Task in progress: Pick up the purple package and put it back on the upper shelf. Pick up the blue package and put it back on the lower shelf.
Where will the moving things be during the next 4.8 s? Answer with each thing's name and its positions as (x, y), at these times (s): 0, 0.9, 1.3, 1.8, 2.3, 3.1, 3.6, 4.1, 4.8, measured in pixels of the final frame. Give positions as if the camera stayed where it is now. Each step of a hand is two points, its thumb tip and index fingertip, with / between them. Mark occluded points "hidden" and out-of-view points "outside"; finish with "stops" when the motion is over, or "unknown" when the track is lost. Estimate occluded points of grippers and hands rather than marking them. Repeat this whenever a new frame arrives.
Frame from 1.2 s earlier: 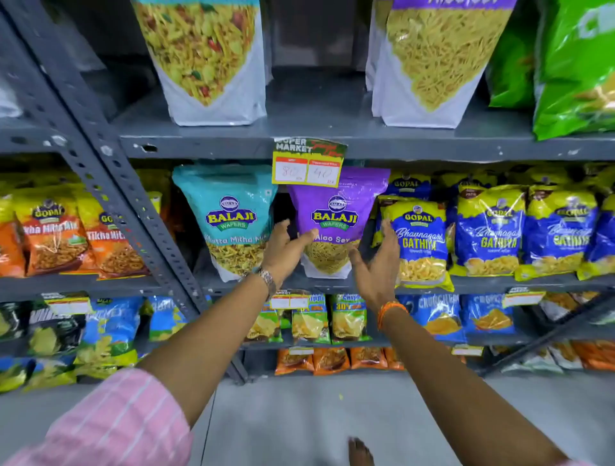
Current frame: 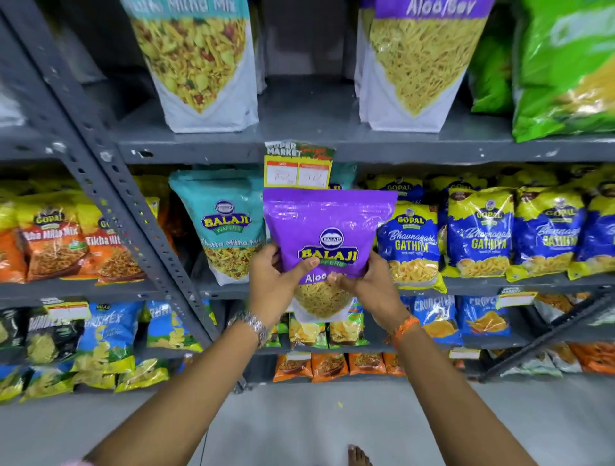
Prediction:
purple Balaji Aloo Sev package: (327, 252) outside (320, 7) (322, 14) stops
teal-blue Balaji Khatta Mitha Mix package: (198, 60) (198, 60) (198, 60) (198, 60) (211, 37) (203, 86) (292, 244) (318, 243) (322, 230)
left hand: (315, 262)/(300, 246) outside outside outside outside outside (274, 241)/(257, 214) (312, 237)/(300, 216) (313, 227)/(299, 208)
right hand: (329, 282)/(339, 255) (322, 6)/outside (312, 23)/outside (246, 57)/(277, 1) (188, 76)/(244, 52) (213, 154)/(211, 94) (305, 292)/(308, 248) (323, 275)/(335, 248) (324, 263)/(336, 234)

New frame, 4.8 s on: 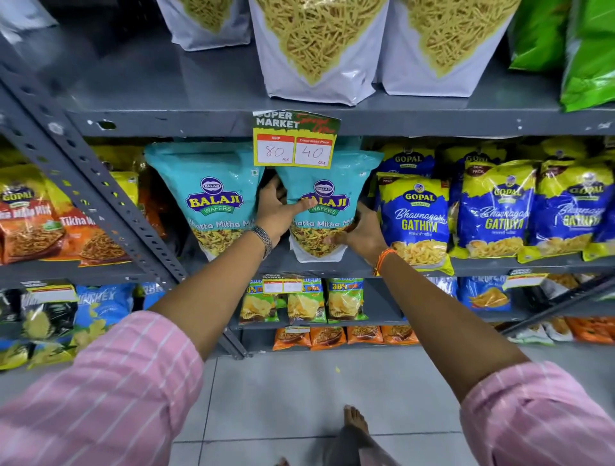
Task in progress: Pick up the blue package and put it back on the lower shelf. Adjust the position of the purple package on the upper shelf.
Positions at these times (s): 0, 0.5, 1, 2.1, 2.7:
purple Balaji Aloo Sev package: (318, 43) (318, 43) (318, 43) outside outside
left hand: (313, 206)/(296, 183) (293, 244)/(272, 210) (246, 14)/outside outside outside
right hand: (324, 245)/(338, 212) (348, 228)/(386, 190) (333, 50)/outside (174, 38)/outside (164, 36)/outside

